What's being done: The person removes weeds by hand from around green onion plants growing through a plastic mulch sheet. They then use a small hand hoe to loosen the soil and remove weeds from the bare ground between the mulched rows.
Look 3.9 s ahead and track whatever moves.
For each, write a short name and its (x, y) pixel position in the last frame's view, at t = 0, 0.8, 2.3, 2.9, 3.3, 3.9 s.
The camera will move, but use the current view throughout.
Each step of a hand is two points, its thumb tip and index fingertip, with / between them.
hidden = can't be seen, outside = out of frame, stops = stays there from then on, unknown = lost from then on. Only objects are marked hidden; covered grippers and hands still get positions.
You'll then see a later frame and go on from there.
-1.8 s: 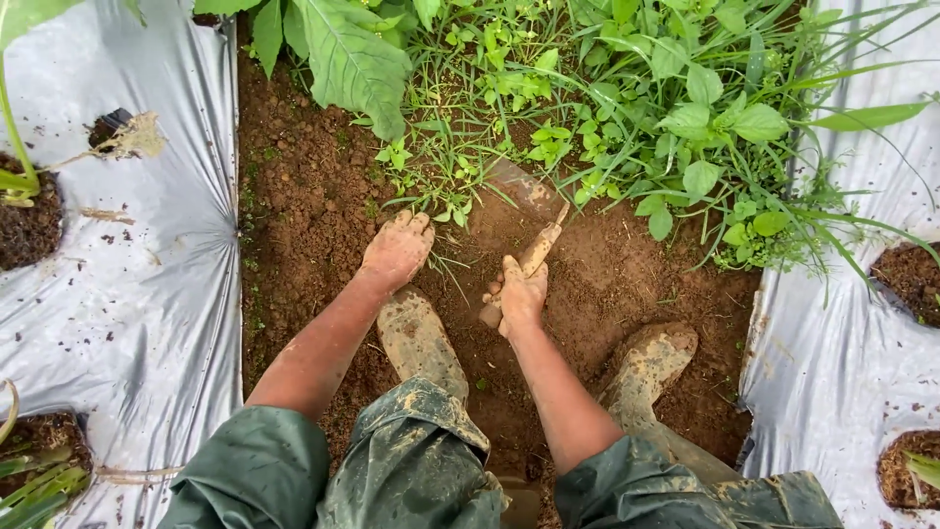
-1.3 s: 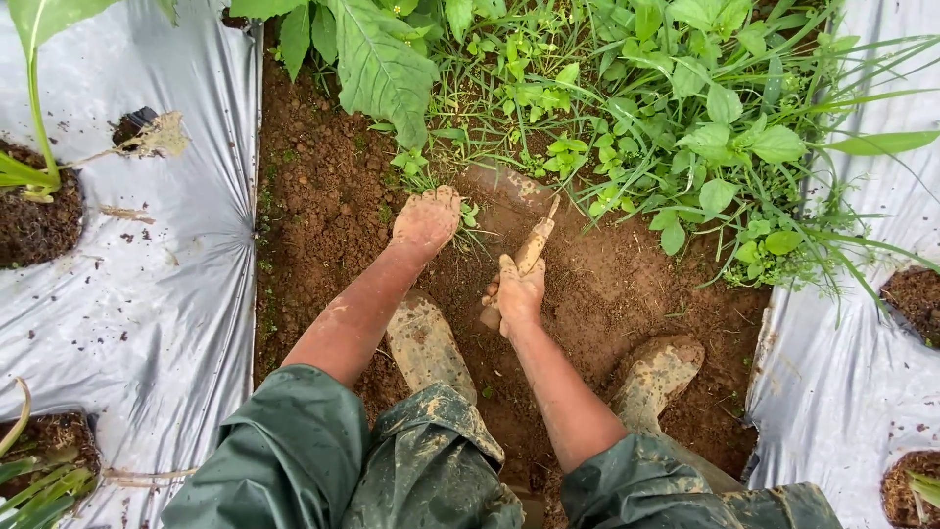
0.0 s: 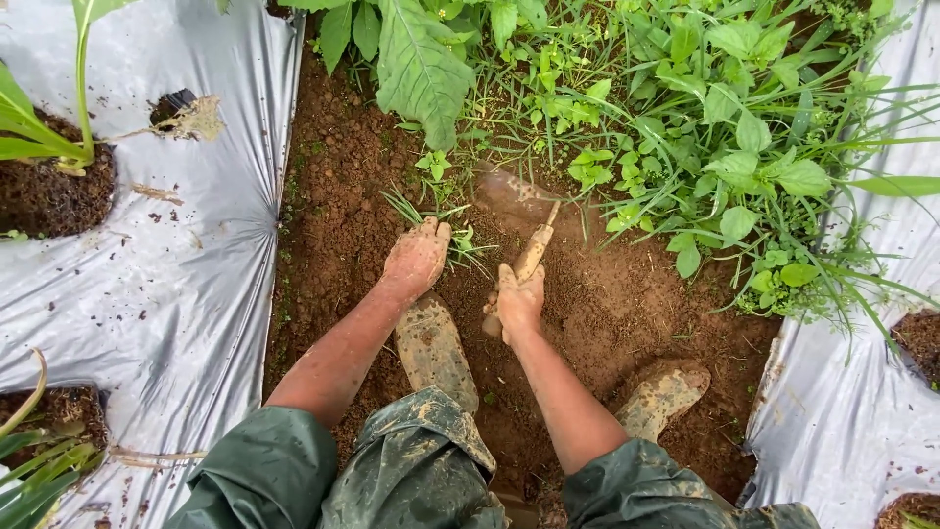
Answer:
small hand hoe with wooden handle: (539, 240) (533, 225) (593, 242) (600, 252) stops
bunch of grassy weeds: (452, 241) (445, 240) (450, 227) (486, 251) (440, 203) (439, 233)
left hand: (438, 242)/(441, 238) (426, 249)/(430, 241) (427, 226)/(430, 211) (460, 247)/(486, 226) (415, 198)/(436, 180) (410, 233)/(428, 220)
right hand: (514, 263)/(525, 264) (507, 258)/(513, 261) (559, 268)/(564, 269) (570, 281)/(576, 282) stops

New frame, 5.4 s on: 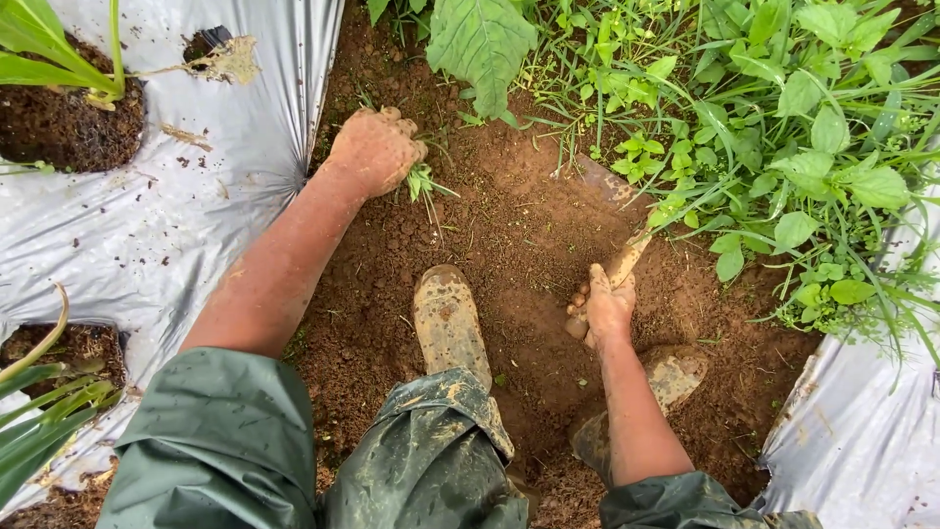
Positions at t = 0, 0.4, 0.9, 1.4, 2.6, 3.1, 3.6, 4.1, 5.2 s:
small hand hoe with wooden handle: (633, 248) (632, 249) (633, 249) (534, 250) (593, 239) (594, 241) (594, 239) (588, 248) (651, 188)
bunch of grassy weeds: (420, 179) (466, 185) (485, 238) (410, 198) (420, 220) (409, 259) (433, 231) (508, 247) (524, 209)
left hand: (402, 155)/(404, 151) (440, 166)/(455, 155) (462, 216)/(482, 206) (385, 200)/(391, 190) (388, 218)/(405, 212) (379, 244)/(385, 238) (407, 208)/(422, 203) (490, 234)/(488, 233) (500, 189)/(509, 186)
right hand: (595, 269)/(602, 277) (599, 270)/(604, 275) (599, 269)/(605, 272) (521, 290)/(531, 288) (560, 274)/(567, 274) (563, 273)/(571, 274) (564, 273)/(575, 271) (557, 279)/(566, 280) (606, 197)/(595, 214)

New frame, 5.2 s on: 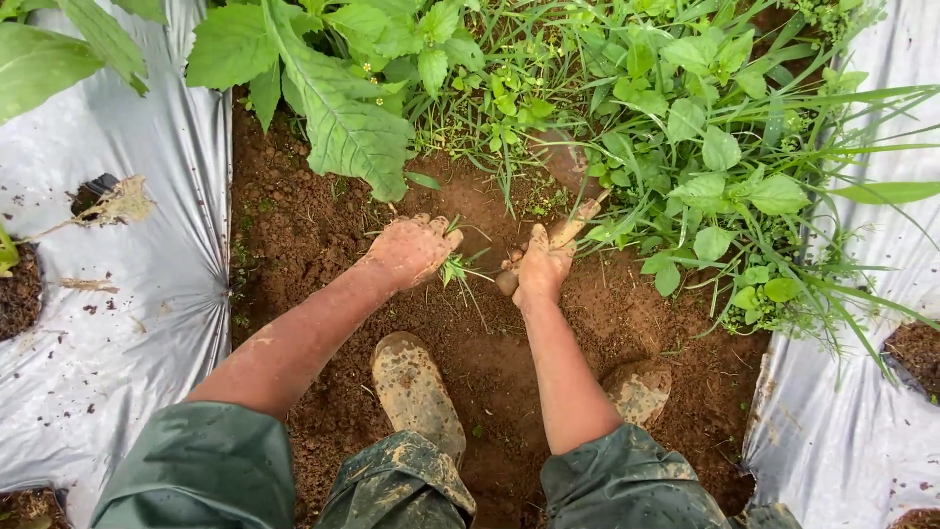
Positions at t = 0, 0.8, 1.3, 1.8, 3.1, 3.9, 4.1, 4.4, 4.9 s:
small hand hoe with wooden handle: (579, 216) (563, 230) (619, 231) (607, 258) (584, 318) (588, 305) (601, 306) (556, 301) (603, 291)
bunch of grassy weeds: (455, 266) (491, 275) (485, 261) (488, 268) (493, 284) (463, 239) (420, 238) (443, 284) (457, 257)
left hand: (427, 253)/(437, 246) (466, 258)/(513, 233) (465, 261)/(488, 221) (470, 261)/(487, 245) (475, 297)/(497, 260) (441, 237)/(454, 216) (424, 252)/(416, 209) (423, 275)/(440, 262) (424, 265)/(451, 255)
right hand: (538, 233)/(533, 249) (529, 259)/(542, 256) (579, 242)/(571, 254) (563, 279)/(558, 284) (546, 339)/(557, 337) (550, 325)/(561, 328) (554, 320)/(565, 323) (527, 328)/(543, 328) (560, 297)/(553, 306)

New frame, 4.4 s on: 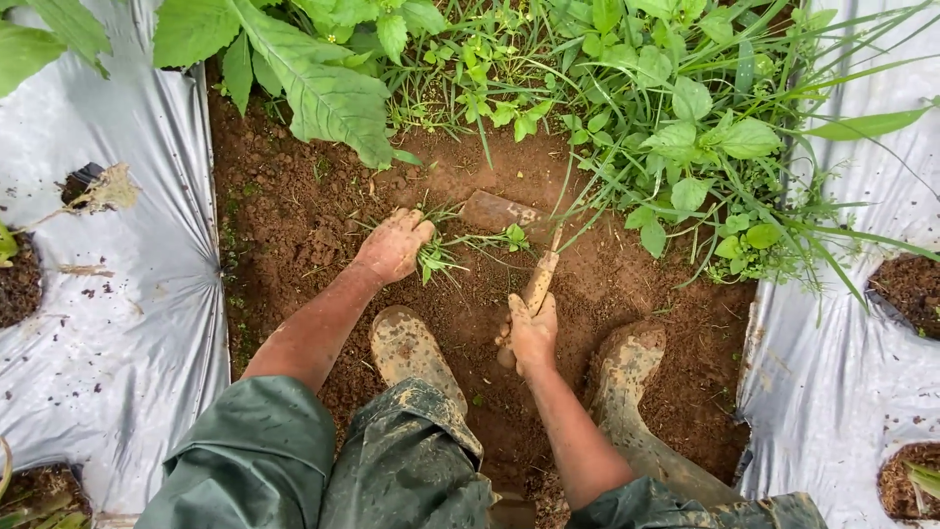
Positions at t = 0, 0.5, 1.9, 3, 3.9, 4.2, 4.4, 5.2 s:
small hand hoe with wooden handle: (545, 266) (589, 252) (571, 135) (576, 193) (544, 95) (525, 97) (512, 112) (490, 153)
bunch of grassy weeds: (432, 257) (444, 230) (436, 212) (444, 206) (425, 190) (420, 189) (419, 192) (410, 209)
left hand: (411, 249)/(427, 235) (412, 240)/(438, 228) (411, 208)/(425, 204) (416, 211)/(435, 195) (397, 208)/(410, 182) (394, 194)/(411, 175) (391, 198)/(410, 179) (388, 206)/(396, 195)
right hand: (518, 295)/(534, 295) (548, 261)/(542, 271) (534, 162)/(550, 166) (542, 198)/(536, 207) (504, 117)/(514, 126) (490, 131)/(502, 134) (480, 152)/(490, 149) (463, 205)/(471, 190)

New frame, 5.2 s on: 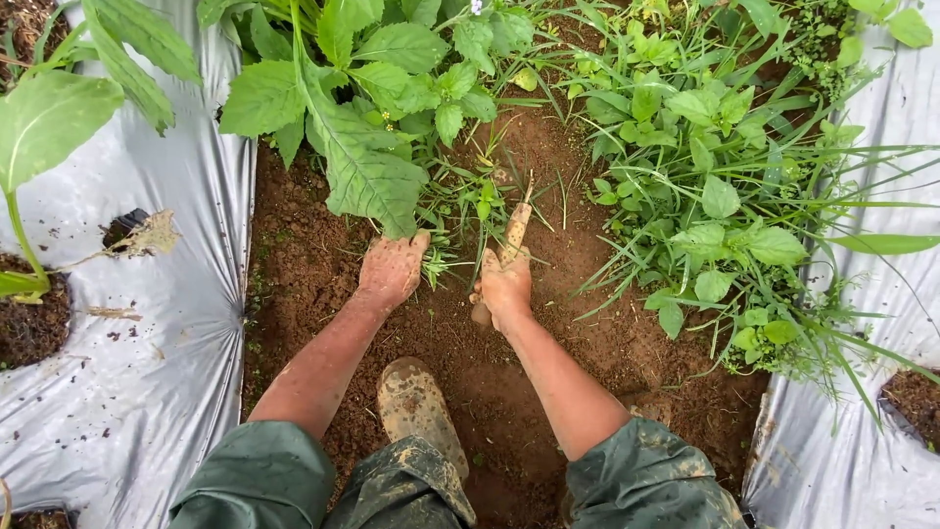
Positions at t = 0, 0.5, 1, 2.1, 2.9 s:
small hand hoe with wooden handle: (519, 219) (492, 211) (473, 253) (615, 243) (613, 249)
bunch of grassy weeds: (433, 262) (417, 266) (415, 270) (466, 201) (495, 290)
left hand: (412, 257)/(420, 247) (395, 266)/(403, 248) (383, 272)/(398, 248) (443, 194)/(445, 175) (459, 305)/(537, 289)
right hand: (487, 266)/(495, 252) (458, 264)/(472, 244) (454, 288)/(463, 279) (575, 268)/(594, 269) (576, 267)/(582, 273)

